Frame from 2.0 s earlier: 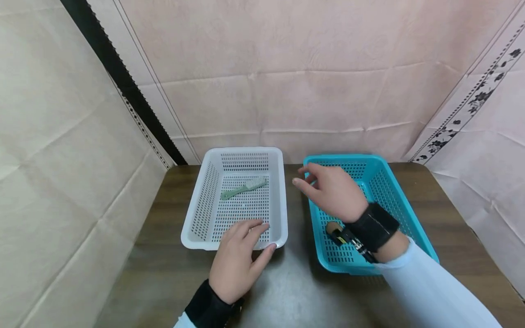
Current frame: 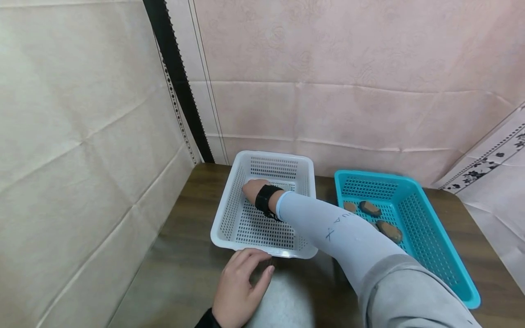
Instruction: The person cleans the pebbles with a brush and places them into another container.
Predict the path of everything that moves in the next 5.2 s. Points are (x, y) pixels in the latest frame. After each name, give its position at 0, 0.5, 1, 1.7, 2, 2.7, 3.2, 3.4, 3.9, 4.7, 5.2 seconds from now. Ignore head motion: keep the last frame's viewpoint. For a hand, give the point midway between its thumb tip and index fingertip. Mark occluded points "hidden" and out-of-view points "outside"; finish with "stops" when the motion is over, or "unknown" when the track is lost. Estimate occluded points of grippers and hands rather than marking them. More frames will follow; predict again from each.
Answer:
green brush with white bristles: hidden hidden (280, 190) (345, 180) (397, 196) (434, 241) (464, 243) (470, 243) (503, 258) (490, 256) (488, 260)
left hand: (271, 263) (271, 262) (280, 263) (280, 256) (279, 250) (293, 245) (331, 239) (356, 239) (389, 242) (380, 250) (381, 254)
right hand: (249, 198) (249, 194) (263, 173) (367, 182) (423, 210) (462, 269) (487, 272) (494, 273) (523, 292) (501, 273) (504, 282)

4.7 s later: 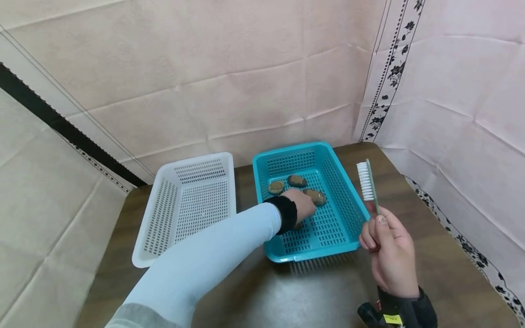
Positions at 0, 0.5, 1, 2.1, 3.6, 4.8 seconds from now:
green brush with white bristles: (374, 197) (374, 201) (378, 203) (347, 199) (304, 200) (303, 202)
right hand: (370, 210) (372, 217) (375, 218) (349, 216) (307, 205) (304, 205)

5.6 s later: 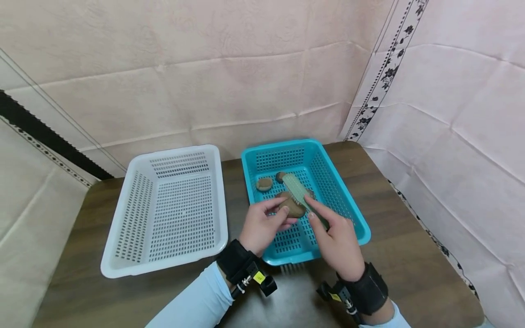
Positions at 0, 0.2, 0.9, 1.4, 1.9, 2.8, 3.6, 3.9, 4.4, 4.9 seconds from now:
green brush with white bristles: (305, 200) (304, 209) (293, 197) (307, 212) (300, 197) (300, 205) (307, 215) (305, 211) (301, 205) (307, 213)
smooth olive-brown pebble: (291, 208) (284, 201) (285, 203) (279, 198) (286, 206) (282, 202) (279, 198) (285, 206) (287, 209) (285, 204)
left hand: (288, 203) (281, 197) (280, 198) (276, 194) (281, 200) (278, 198) (274, 194) (282, 202) stops
right hand: (305, 206) (304, 214) (293, 202) (307, 219) (299, 202) (300, 211) (309, 223) (305, 217) (300, 213) (307, 221)

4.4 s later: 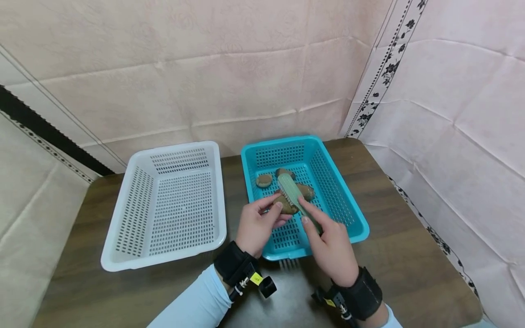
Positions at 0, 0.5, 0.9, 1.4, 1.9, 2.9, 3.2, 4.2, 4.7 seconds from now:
green brush with white bristles: (299, 201) (306, 209) (299, 201) (306, 203) (303, 214) (311, 208) (314, 204) (306, 205) (308, 209)
smooth olive-brown pebble: (285, 205) (283, 200) (286, 204) (293, 209) (279, 199) (301, 220) (298, 216) (246, 191) (211, 191)
left hand: (281, 199) (279, 196) (281, 198) (287, 202) (278, 196) (296, 213) (293, 211) (235, 185) (202, 186)
right hand: (299, 209) (306, 216) (299, 209) (305, 211) (304, 221) (311, 215) (318, 209) (310, 214) (313, 218)

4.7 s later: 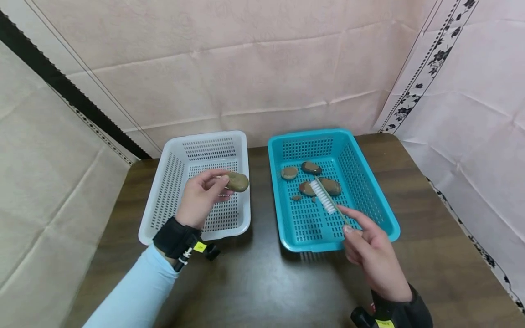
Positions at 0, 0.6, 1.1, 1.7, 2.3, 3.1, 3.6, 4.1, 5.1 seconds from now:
green brush with white bristles: (335, 206) (335, 209) (330, 212) (332, 214) (331, 214) (339, 217) (353, 215) (359, 216) (367, 210)
smooth olive-brown pebble: (236, 181) (221, 189) (222, 208) (231, 222) (223, 229) stops
left hand: (228, 176) (215, 184) (218, 203) (222, 220) (224, 204) (273, 196) (288, 184) (302, 180) (318, 181)
right hand: (339, 216) (341, 221) (337, 223) (338, 225) (337, 226) (344, 228) (356, 227) (364, 228) (371, 222)

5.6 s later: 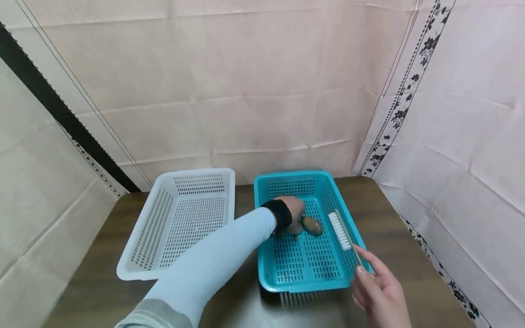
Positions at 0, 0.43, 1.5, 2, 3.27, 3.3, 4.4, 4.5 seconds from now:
green brush with white bristles: (349, 241) (352, 242) (346, 243) (333, 239) (322, 233) (321, 233) (312, 232) (311, 233)
oval brown pebble: (294, 228) (297, 233) (304, 212) (291, 217) (300, 234) (301, 234) (293, 234) (290, 226)
left hand: (296, 225) (296, 231) (307, 216) (289, 212) (301, 223) (300, 223) (294, 226) (291, 221)
right hand: (354, 254) (355, 255) (348, 255) (338, 248) (325, 241) (325, 240) (314, 238) (314, 241)

